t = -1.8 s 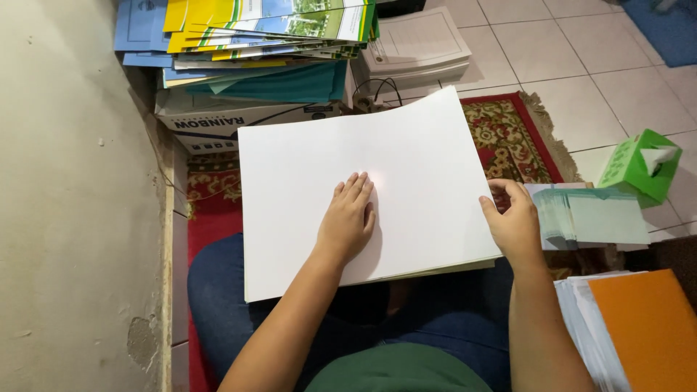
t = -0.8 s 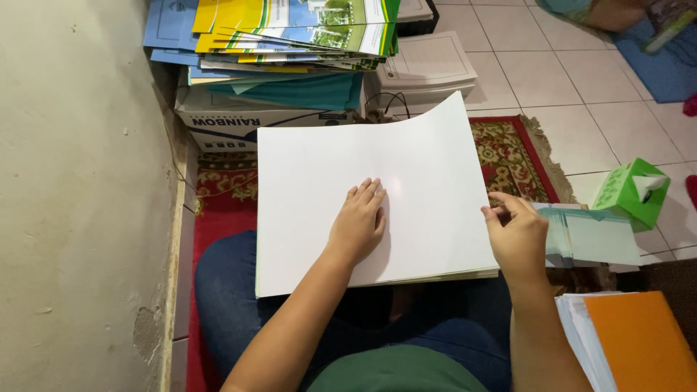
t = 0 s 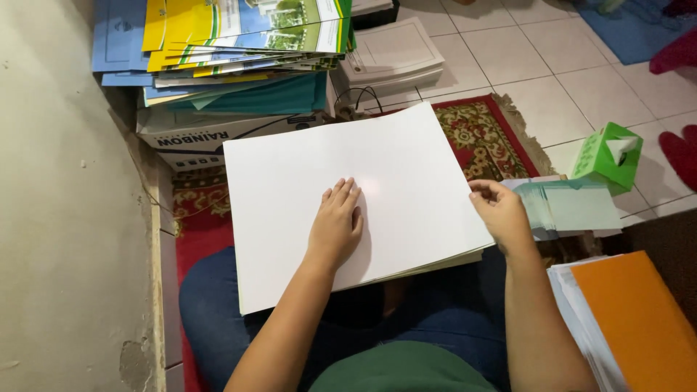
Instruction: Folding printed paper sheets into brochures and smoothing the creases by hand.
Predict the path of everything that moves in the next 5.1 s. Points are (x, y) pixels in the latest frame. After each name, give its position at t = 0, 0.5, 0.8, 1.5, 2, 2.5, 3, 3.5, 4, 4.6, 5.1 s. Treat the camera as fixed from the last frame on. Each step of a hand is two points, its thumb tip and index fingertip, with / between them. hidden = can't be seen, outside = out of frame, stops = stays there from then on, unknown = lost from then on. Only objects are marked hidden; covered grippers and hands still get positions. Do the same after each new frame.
white brochure sheet with green and yellow print: (357, 205) (353, 209) (351, 210) (350, 203) (338, 202) stops
left hand: (356, 212)/(358, 188) (358, 211)/(359, 188) (358, 210)/(359, 188) (356, 211)/(358, 189) (362, 201)/(374, 200) (359, 198)/(366, 194) (359, 202)/(365, 194) (359, 206)/(365, 191) (352, 204)/(363, 193) (345, 198)/(343, 191) (346, 196)/(352, 188)
right hand: (471, 199)/(469, 187) (461, 202)/(459, 196) (448, 207)/(459, 196) (459, 192)/(461, 186) (389, 235)/(393, 210) (373, 244)/(381, 204) (373, 246)/(383, 206) (368, 241)/(378, 208) (368, 240)/(377, 208) (373, 260)/(382, 207) (387, 284)/(389, 208)

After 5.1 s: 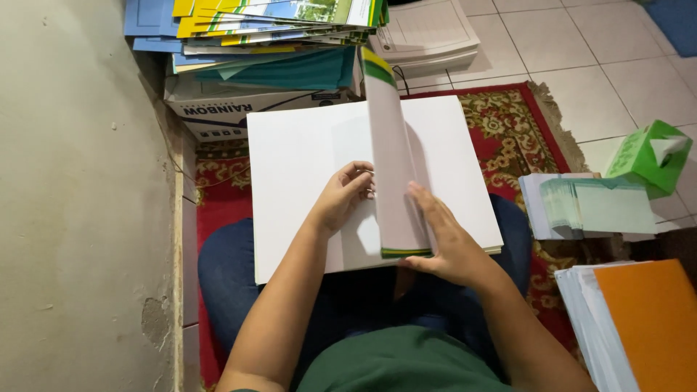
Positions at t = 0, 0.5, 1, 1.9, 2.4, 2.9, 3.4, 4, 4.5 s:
white brochure sheet with green and yellow print: (354, 180) (345, 180) (348, 181) (353, 182) (346, 181) (351, 177) (325, 187) stops
white brochure sheet with green and yellow print: (453, 169) (434, 189) (437, 184) (430, 159) (439, 162) stops
left hand: (368, 173)/(374, 165) (378, 184)/(382, 176) (379, 185)/(383, 178) (375, 186)/(381, 185) (376, 187)/(374, 196) (363, 178)/(374, 193) (388, 161)/(388, 140) (369, 165)/(371, 140) (367, 162)/(367, 134)
right hand: (404, 265)/(411, 188) (444, 226)/(443, 191) (412, 220)/(448, 166) (406, 231)/(441, 174) (401, 257)/(436, 194) (446, 228)/(447, 194) (395, 241)/(397, 204) (374, 178)/(377, 148) (375, 177)/(377, 148)

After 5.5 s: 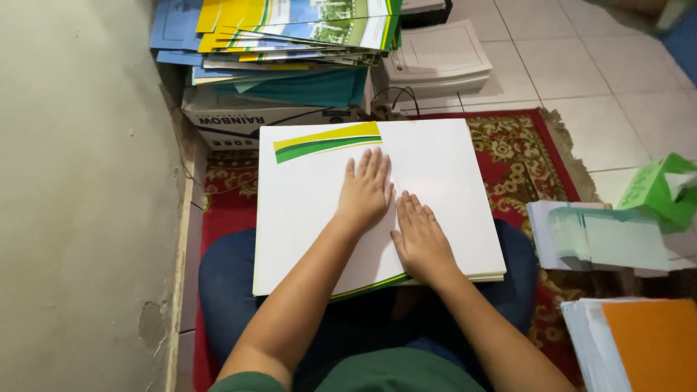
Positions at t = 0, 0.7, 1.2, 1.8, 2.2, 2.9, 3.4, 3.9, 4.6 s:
left hand: (390, 181)/(386, 156) (378, 167)/(377, 140) (366, 153)/(361, 129) (361, 154)/(356, 129) (359, 154)/(353, 131) (372, 160)/(364, 134) (393, 147)/(384, 125) (389, 160)/(377, 138) (380, 157)/(368, 136)
right hand: (391, 230)/(399, 199) (389, 223)/(395, 193) (362, 151)/(369, 120) (380, 215)/(390, 184) (362, 176)/(366, 143) (380, 192)/(387, 163) (392, 224)/(400, 191) (389, 214)/(395, 184) (372, 147)/(372, 121)

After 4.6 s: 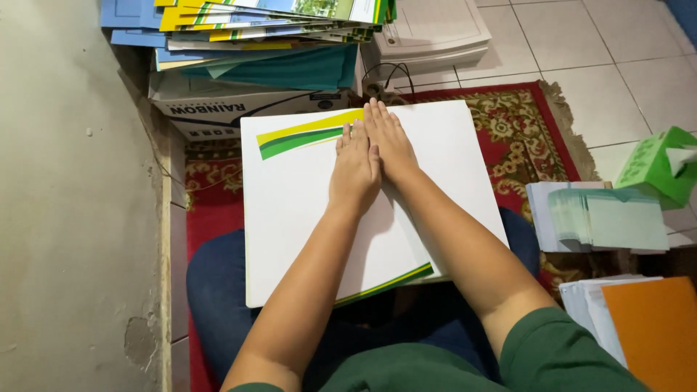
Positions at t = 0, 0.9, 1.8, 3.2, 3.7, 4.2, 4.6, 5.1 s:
white brochure sheet with green and yellow print: (327, 205) (323, 205) (322, 205) (366, 163) outside outside stops
white brochure sheet with green and yellow print: (449, 174) (449, 174) (449, 174) (449, 174) (449, 174) (449, 174) (449, 174) (365, 188)
left hand: (376, 148)/(363, 125) (379, 119)/(367, 95) (367, 140)/(357, 117) (334, 107)/(328, 73) (307, 100)/(313, 109) (315, 105)/(320, 96) (397, 159)/(377, 130) (385, 179)/(379, 156)
right hand: (366, 135)/(365, 106) (391, 240)/(400, 204) (362, 132)/(364, 101) (441, 186)/(446, 192) outside (343, 114)/(336, 94) (436, 153)/(389, 140) (478, 210)/(489, 199)

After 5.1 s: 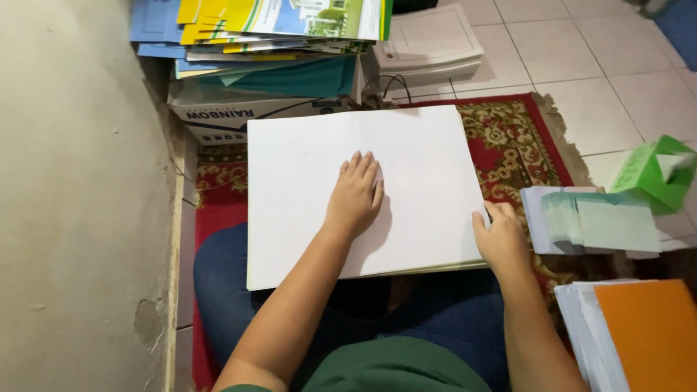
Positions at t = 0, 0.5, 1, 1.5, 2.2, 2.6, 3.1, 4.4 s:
white brochure sheet with green and yellow print: (365, 194) (368, 195) (360, 191) (349, 191) (347, 189) (317, 199) (319, 198) (320, 204)
left hand: (382, 184)/(377, 164) (374, 179)/(364, 158) (384, 175)/(371, 154) (376, 171)/(382, 172) (340, 170)/(345, 176) (235, 192)/(221, 193) (269, 209)/(259, 220) (363, 159)/(358, 136)
right hand: (472, 216)/(483, 205) (483, 213)/(490, 201) (447, 223)/(439, 201) (392, 242)/(386, 215) (440, 219)/(425, 185) (395, 240)/(393, 215) (382, 245)/(387, 211) (379, 214)/(377, 184)

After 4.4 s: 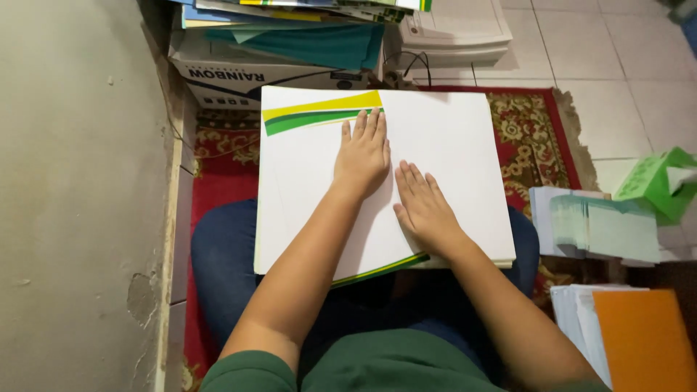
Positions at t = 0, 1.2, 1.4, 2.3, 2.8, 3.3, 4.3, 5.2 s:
left hand: (386, 142)/(382, 116) (390, 130)/(370, 107) (390, 130)/(372, 108) (397, 129)/(373, 109) (378, 129)/(364, 109) (369, 134)/(360, 103) (389, 131)/(376, 104) (376, 138)/(359, 112)
right hand: (397, 203)/(398, 170) (372, 129)/(369, 92) (375, 140)/(371, 101) (366, 150)/(366, 108) (393, 228)/(399, 190) (364, 128)/(361, 97) (391, 217)/(399, 185) (382, 171)/(382, 137)

